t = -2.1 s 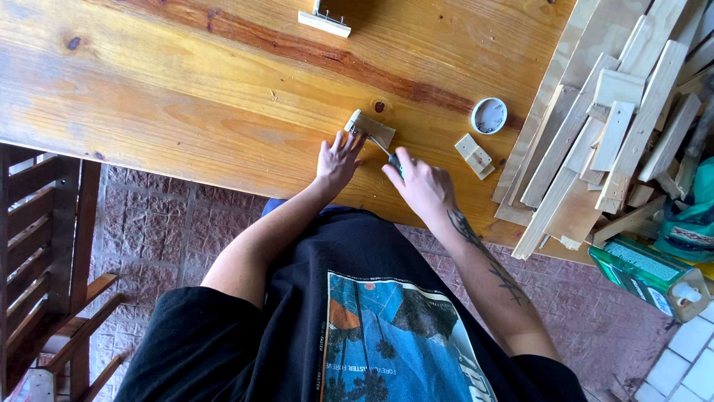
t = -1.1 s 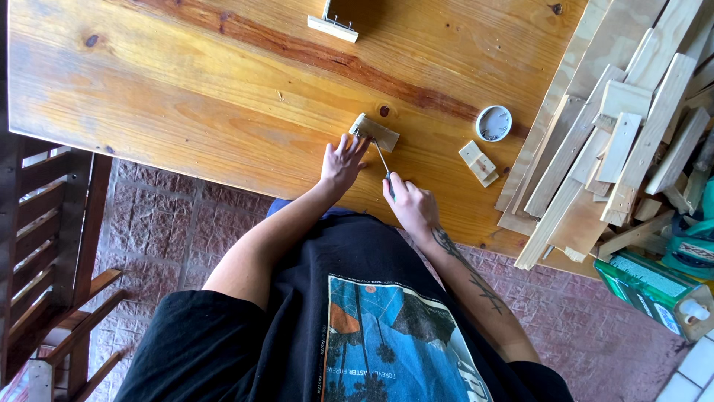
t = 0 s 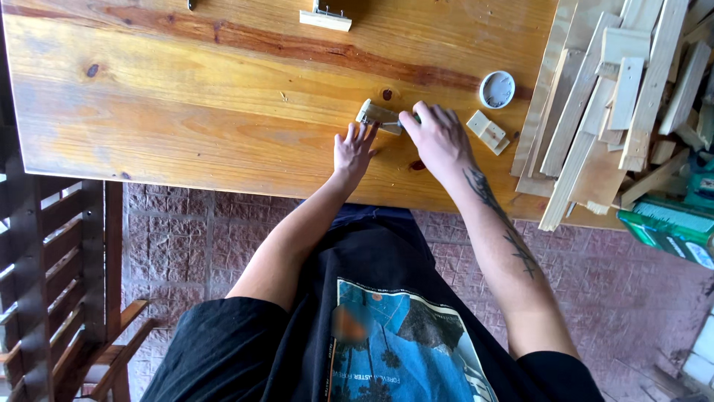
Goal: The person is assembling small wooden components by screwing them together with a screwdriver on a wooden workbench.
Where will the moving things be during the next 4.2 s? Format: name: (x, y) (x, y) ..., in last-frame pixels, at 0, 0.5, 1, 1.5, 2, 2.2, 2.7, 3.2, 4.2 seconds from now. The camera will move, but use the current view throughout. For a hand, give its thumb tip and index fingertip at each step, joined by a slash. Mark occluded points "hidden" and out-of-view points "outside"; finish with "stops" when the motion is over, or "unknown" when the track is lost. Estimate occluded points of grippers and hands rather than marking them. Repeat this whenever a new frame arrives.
green and black screwdriver: (404, 121) (405, 123) (405, 130) (409, 117) (432, 152) (449, 140) (492, 110) (443, 116) (398, 121)
right hand: (408, 129)/(408, 118) (403, 132)/(400, 126) (404, 135)/(407, 119) (410, 116)/(407, 110) (388, 134)/(387, 125) (384, 133)/(385, 134) (491, 104)/(490, 103) (450, 107)/(467, 104) (397, 121)/(409, 117)

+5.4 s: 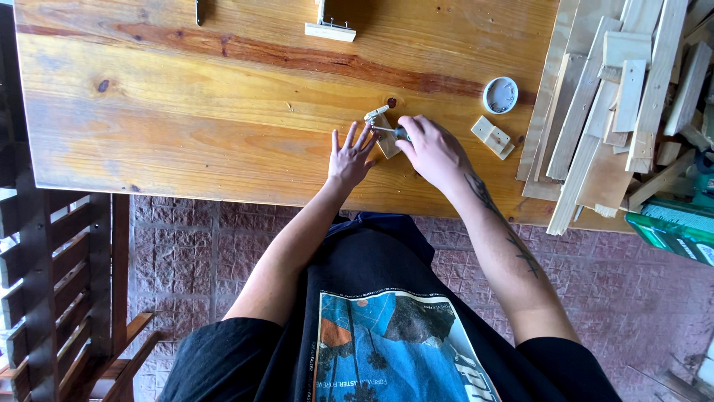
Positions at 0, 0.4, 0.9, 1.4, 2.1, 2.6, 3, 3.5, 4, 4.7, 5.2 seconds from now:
green and black screwdriver: (396, 132) (396, 128) (402, 126) (418, 113) (436, 159) (487, 100) (432, 170) (521, 198) (536, 172) (501, 131) (432, 120)
rectangular wooden block: (386, 138) (385, 137) (386, 137) (386, 136) (388, 136) (390, 137) (384, 132) (489, 162) (501, 135) stops
small square wooden block: (377, 113) (376, 112) (375, 113) (375, 113) (375, 115) (370, 110) (375, 103) (353, 139) (371, 142) (392, 134) (391, 135)
metal L-bracket: (371, 124) (370, 123) (370, 124) (371, 125) (371, 123) (373, 125) (374, 120) (348, 149) (367, 152) (383, 139) (381, 141)
left hand: (373, 163)/(379, 133) (373, 163)/(378, 133) (373, 162)/(379, 132) (373, 162)/(377, 134) (377, 162)/(380, 135) (372, 156)/(378, 137) (372, 113)/(368, 112) (349, 140)/(346, 146) (368, 143)/(361, 145) (381, 133)/(380, 118) (386, 129)/(385, 123)
right hand: (399, 141)/(401, 123) (402, 136)/(396, 128) (403, 137)/(406, 126) (413, 111)/(410, 108) (395, 126)/(397, 126) (478, 93)/(489, 84) (385, 147)/(394, 134) (485, 175)/(492, 157) (496, 151)/(510, 129) (513, 123)/(522, 115) (423, 120)/(443, 115)

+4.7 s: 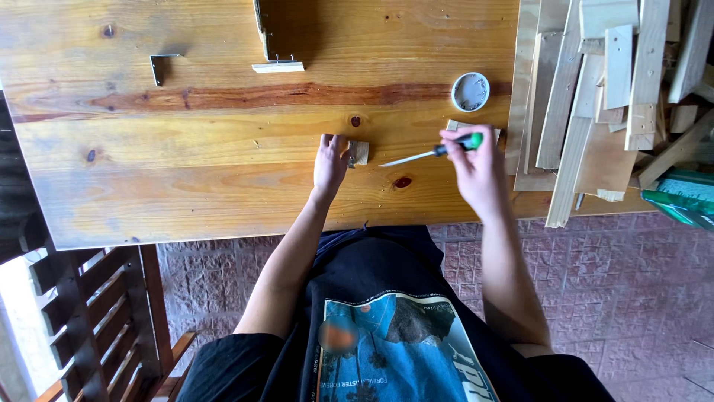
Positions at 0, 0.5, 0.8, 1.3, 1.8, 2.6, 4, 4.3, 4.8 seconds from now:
green and black screwdriver: (437, 151) (379, 143) (376, 148) (381, 157) (357, 155) (354, 151) (351, 144) (353, 138) (392, 124)
right hand: (446, 142)/(457, 131) (370, 144)/(388, 136) (368, 149)/(385, 143) (374, 157)/(387, 151) (360, 146)/(375, 155) (356, 156)/(359, 150) (341, 150)/(344, 140) (352, 139)/(354, 138) (385, 122)/(389, 125)

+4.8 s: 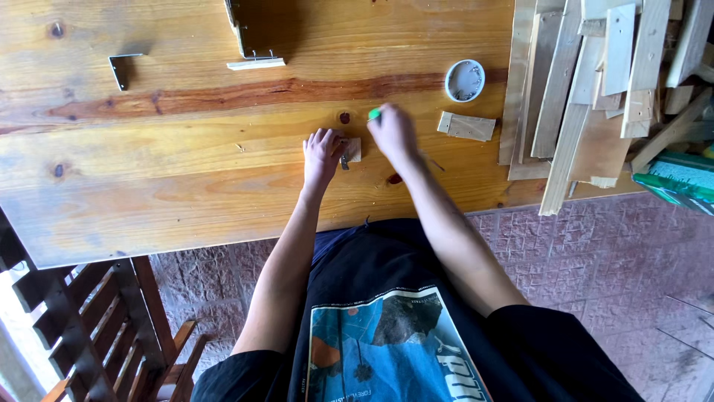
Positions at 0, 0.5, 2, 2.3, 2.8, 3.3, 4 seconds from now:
green and black screwdriver: (382, 118) (463, 74) (373, 169) (363, 169) (350, 173) (354, 172) (352, 178)
small square wooden block: (351, 150) (333, 151) stops
left hand: (346, 146)/(341, 136) (327, 159)/(322, 144) (343, 158)/(339, 154) stops
right hand: (373, 117)/(378, 120) (450, 71)/(453, 77) (367, 169)/(385, 160) (361, 176)/(378, 162) (345, 193)/(352, 165) (347, 186)/(358, 157) (349, 180)/(341, 175)

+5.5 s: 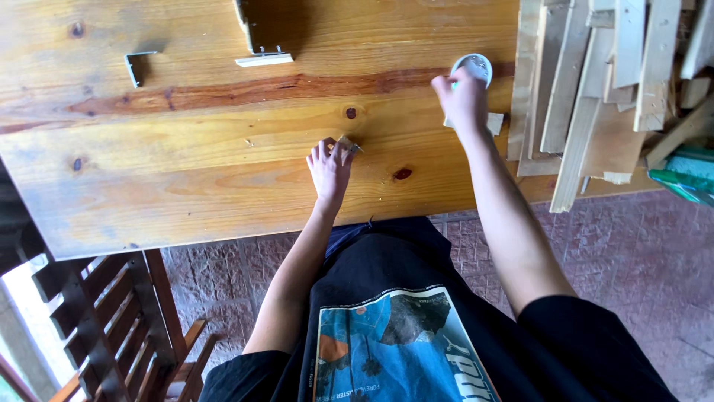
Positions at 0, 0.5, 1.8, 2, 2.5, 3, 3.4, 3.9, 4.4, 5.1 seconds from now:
green and black screwdriver: (455, 86) (402, 149) (396, 146) (446, 164) (466, 154) (488, 143) (508, 133) (472, 146) (403, 148) (399, 160)
small square wooden block: (345, 145) (342, 147) (344, 151) (392, 140) (499, 118) (488, 122) (480, 124) stops
metal L-bracket: (356, 148) (343, 142) (148, 93) (140, 93) stops
L-shaped wooden assembly with bracket: hidden hidden hidden outside outside outside outside (272, 47) (361, 151) (364, 140)
left hand: (353, 153)/(343, 147) (343, 150)/(336, 147) (193, 111)/(176, 101) (277, 128)/(272, 115) (374, 152)/(377, 141) (349, 124)/(349, 112) outside (265, 58)/(271, 59) (354, 159)/(350, 168) (361, 149)/(355, 143)
right hand: (440, 79)/(449, 90) (357, 151)/(360, 152) (350, 162)/(340, 141) (391, 155)/(397, 131) (488, 115)/(512, 116) (485, 104)/(504, 118) (497, 131)/(505, 121) (501, 111)/(501, 111) (391, 148)/(410, 137) (389, 159)/(405, 151)

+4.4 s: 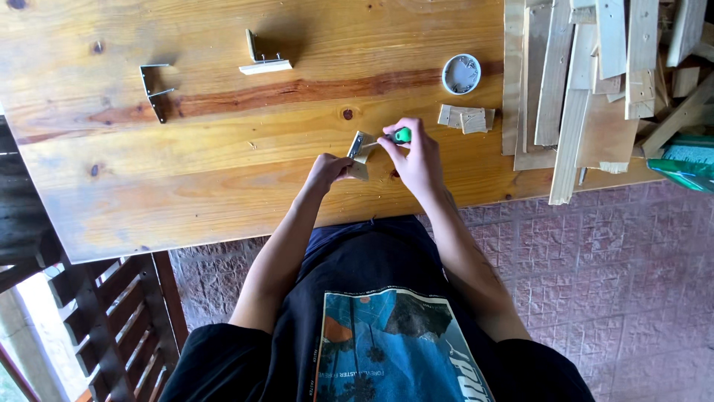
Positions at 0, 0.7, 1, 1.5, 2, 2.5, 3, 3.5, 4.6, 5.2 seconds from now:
green and black screwdriver: (392, 137) (390, 152) (394, 152) (397, 155) (399, 167) (392, 163) (390, 157) (384, 145) (358, 143) (356, 147)
left hand: (352, 161)/(349, 170) (359, 150)/(353, 145) (360, 151)/(353, 147) (360, 150)/(353, 147) (360, 150)/(353, 147) (361, 150)/(353, 146) (361, 151)/(353, 146) (356, 148)/(345, 152) (353, 150)/(350, 144) (355, 150)/(351, 146)
right hand: (380, 138)/(397, 126) (381, 151)/(395, 142) (383, 153)/(396, 144) (390, 156)/(402, 148) (404, 164)/(429, 180) (394, 170)/(400, 163) (391, 162)/(396, 150) (383, 148)/(389, 139) (355, 142)/(371, 132) (361, 149)/(360, 140)

